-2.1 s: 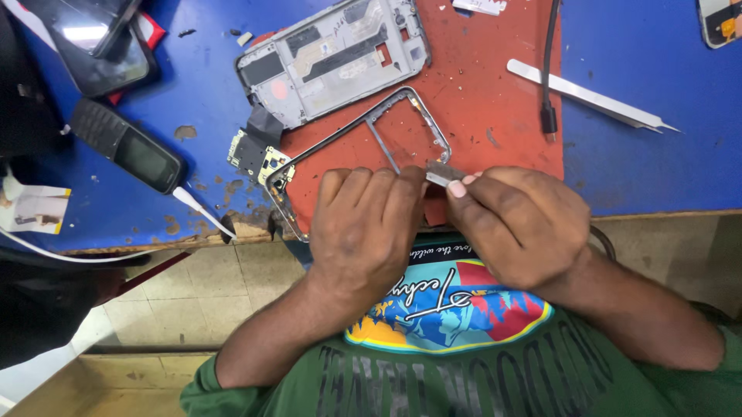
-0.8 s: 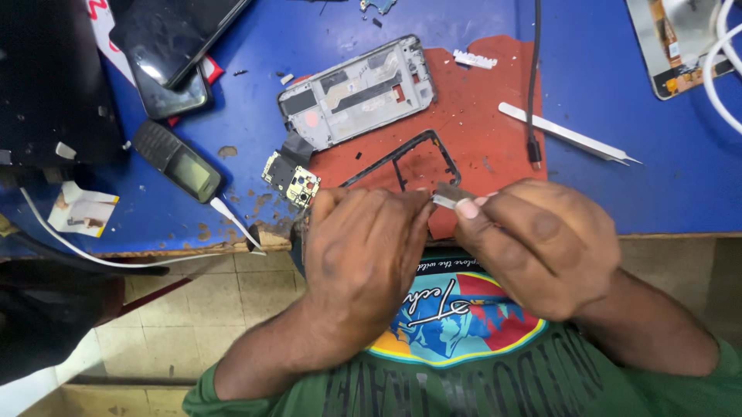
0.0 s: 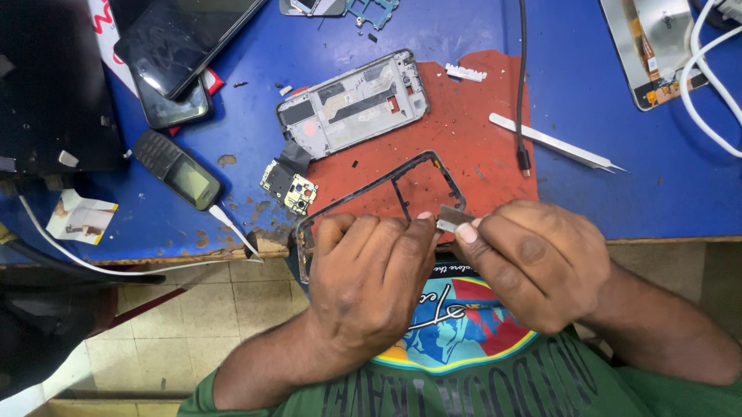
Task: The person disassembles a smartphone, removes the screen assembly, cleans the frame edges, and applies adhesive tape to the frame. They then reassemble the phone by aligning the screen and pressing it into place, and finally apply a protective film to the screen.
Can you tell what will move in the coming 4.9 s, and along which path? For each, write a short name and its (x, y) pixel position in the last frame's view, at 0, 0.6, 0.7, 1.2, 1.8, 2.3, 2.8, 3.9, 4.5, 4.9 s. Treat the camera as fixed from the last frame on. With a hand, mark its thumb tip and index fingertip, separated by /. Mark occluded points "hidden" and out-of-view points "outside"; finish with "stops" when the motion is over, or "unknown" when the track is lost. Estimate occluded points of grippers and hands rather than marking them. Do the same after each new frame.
small single-edge razor blade: (453, 220) (457, 225) (455, 224) (491, 203) (478, 173) (460, 228) (454, 227) (452, 237) (510, 131) (531, 168)
left hand: (434, 237)/(425, 214) (429, 244)/(426, 218) (426, 242)/(423, 222) (422, 236)/(422, 215) (429, 243)/(429, 223) (426, 234)/(424, 215) (420, 237)/(417, 220) (430, 242)/(426, 228) (425, 253)/(420, 240) (408, 233)/(402, 235)
right hand: (471, 232)/(477, 229) (473, 241)/(476, 227) (477, 240)/(479, 229) (493, 210)/(510, 220) (498, 190)/(496, 177) (478, 245)/(479, 231) (474, 237)/(474, 227) (459, 246)/(470, 243) (518, 147)/(519, 142) (546, 169)/(569, 190)

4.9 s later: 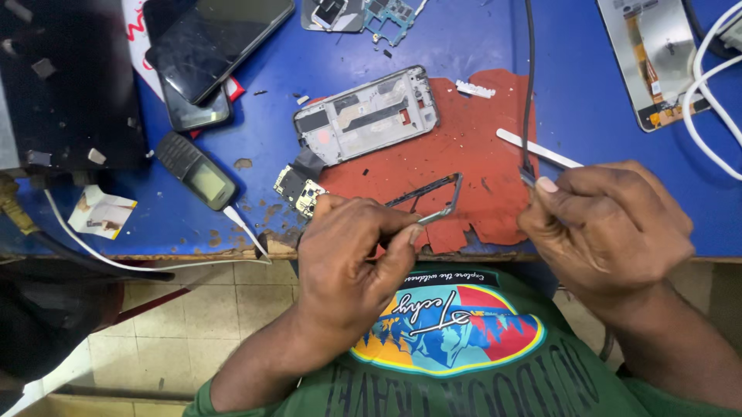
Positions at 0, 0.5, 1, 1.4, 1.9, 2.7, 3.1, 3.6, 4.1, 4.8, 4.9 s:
hollow smartphone outer frame: (392, 213) (407, 188) (439, 157) (417, 165) (427, 204) (413, 224) (401, 246) (414, 243) (373, 238) (341, 236) (349, 236)
small single-edge razor blade: (530, 177) (490, 193) (475, 203) (475, 203) (475, 203) (475, 203) (475, 203) (475, 203) (478, 201) stops
left hand: (413, 231)/(408, 232) (371, 209)/(370, 204) (368, 172)/(371, 161) (339, 181)/(338, 146) (385, 186)/(393, 175) (381, 187)/(379, 169) (392, 203)/(391, 195) (326, 178)/(355, 146) (453, 258)/(394, 160) (415, 270)/(383, 175) (422, 274)/(396, 171)
right hand: (544, 178)/(565, 197) (515, 208)/(505, 200) (427, 236)/(465, 151) (429, 231)/(458, 137) (454, 212)/(466, 159) (458, 187)/(460, 146) (426, 194)/(425, 170) (466, 153)/(469, 132) (451, 173)/(452, 145) (488, 216)/(498, 197) (493, 207)/(500, 189)

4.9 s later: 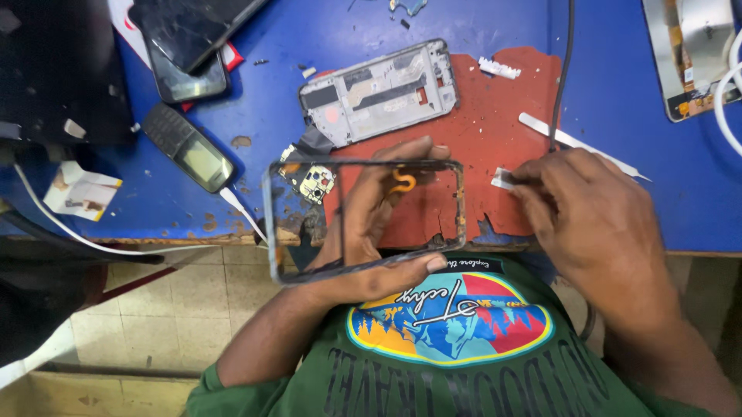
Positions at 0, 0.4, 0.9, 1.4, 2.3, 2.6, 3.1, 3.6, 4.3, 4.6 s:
hollow smartphone outer frame: (365, 218) (410, 189) (409, 193) (404, 180) (402, 222) (394, 184) (405, 202) (366, 226) (385, 227) (408, 212)
small single-edge razor blade: (506, 180) (493, 197) (478, 193) (445, 178) (446, 183) (446, 181) (444, 185) (476, 164) (497, 170) (514, 179)
left hand: (443, 260)/(421, 147) (451, 252)/(412, 127) (437, 265)/(422, 149) (438, 265)/(421, 149) (440, 260)/(425, 175) (436, 261)/(422, 171) (441, 260)/(425, 177) (438, 266)/(421, 175) (453, 281)/(429, 180) (388, 307)/(308, 157)
right hand: (516, 190)/(526, 170) (508, 211)/(511, 186) (480, 203)/(484, 183) (475, 180)/(459, 168) (478, 190)/(474, 179) (467, 185)/(468, 180) (471, 193)/(467, 184) (491, 173)/(491, 144) (513, 209)/(510, 191) (527, 189)/(523, 190)

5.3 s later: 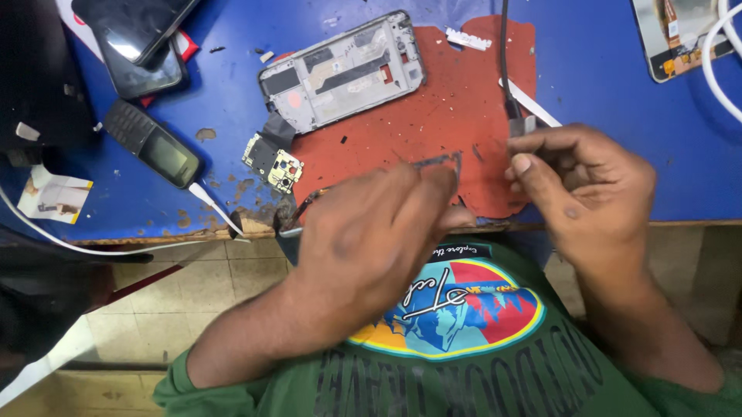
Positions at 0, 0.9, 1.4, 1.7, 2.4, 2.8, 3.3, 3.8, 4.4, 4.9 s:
hollow smartphone outer frame: (373, 203) (397, 175) (393, 181) (393, 180) (378, 184) (372, 186) (370, 185) (370, 182) (372, 182) (375, 179)
small single-edge razor blade: (523, 127) (463, 132) (451, 136) (446, 131) (461, 137) (440, 147) (438, 149) (441, 140) (451, 147) (446, 146)
left hand: (452, 212)/(444, 187) (437, 170)/(438, 160) (436, 181)/(444, 148) (433, 183)/(442, 142) (426, 208)/(431, 152) (426, 205)/(429, 153) (424, 204)/(428, 150) (422, 207)/(429, 151) (439, 212)/(435, 153) (441, 209)/(434, 151)
right hand: (518, 153)/(516, 139) (466, 148)/(474, 122) (459, 161)/(464, 138) (461, 166)/(455, 135) (472, 147)/(479, 132) (459, 158)/(467, 144) (448, 162)/(453, 150) (454, 153)/(453, 140) (460, 152)/(476, 151) (458, 168)/(456, 152)

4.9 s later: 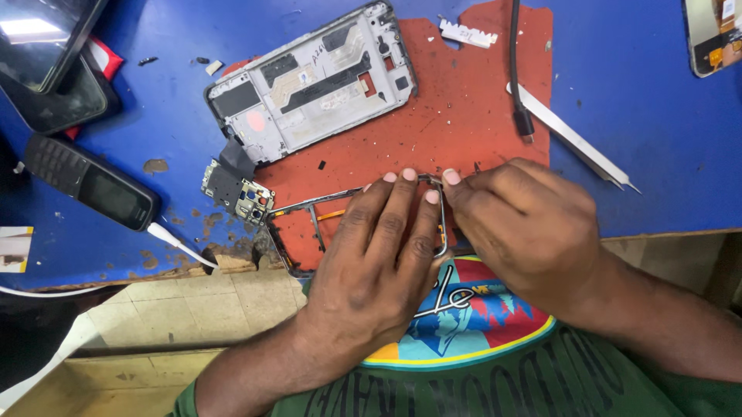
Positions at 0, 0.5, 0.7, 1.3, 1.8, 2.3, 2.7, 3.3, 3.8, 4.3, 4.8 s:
small single-edge razor blade: (439, 181) (471, 162) (477, 171) (464, 175) (465, 190) (459, 182) (442, 177) (446, 174) (433, 180) (431, 171) (455, 178)
left hand: (435, 254)/(426, 193) (437, 264)/(432, 199) (441, 268)/(425, 202) (445, 265)/(426, 199) (419, 268)/(406, 203) (411, 265)/(398, 209) (418, 265)/(393, 201) (397, 244)/(384, 191) (393, 236)/(382, 190) (388, 246)/(385, 196) (410, 257)/(384, 191)
right hand: (455, 206)/(451, 190) (488, 168)/(487, 152) (503, 179)/(504, 164) (483, 186)/(486, 166) (486, 180)/(484, 173) (463, 195)/(477, 155) (448, 174)/(449, 146) (448, 164)/(463, 165) (441, 155)/(458, 159) (433, 155)/(454, 160) (459, 169)/(462, 149)

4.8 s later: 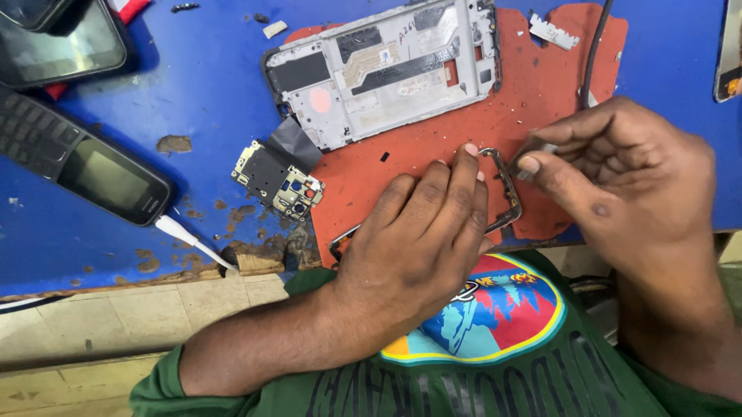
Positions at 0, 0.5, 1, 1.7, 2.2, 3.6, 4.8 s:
hollow smartphone outer frame: (425, 217) (418, 212) (418, 215) (417, 216) (416, 220) (397, 218) (396, 213)
small single-edge razor blade: (533, 161) (528, 151) (530, 160) (521, 158) (515, 168) (493, 166) (506, 164)
left hand: (482, 242)/(468, 170) (466, 241)/(472, 176) (476, 256)/(475, 168) (465, 243)/(473, 186) (477, 253)/(478, 179) (480, 244)/(468, 198) (486, 232)/(465, 193)
right hand: (540, 152)/(545, 132) (542, 161)/(545, 146) (533, 161)/(544, 150) (521, 151)/(537, 146) (537, 143)/(534, 149) (519, 163)/(511, 153) (524, 156)/(517, 155)

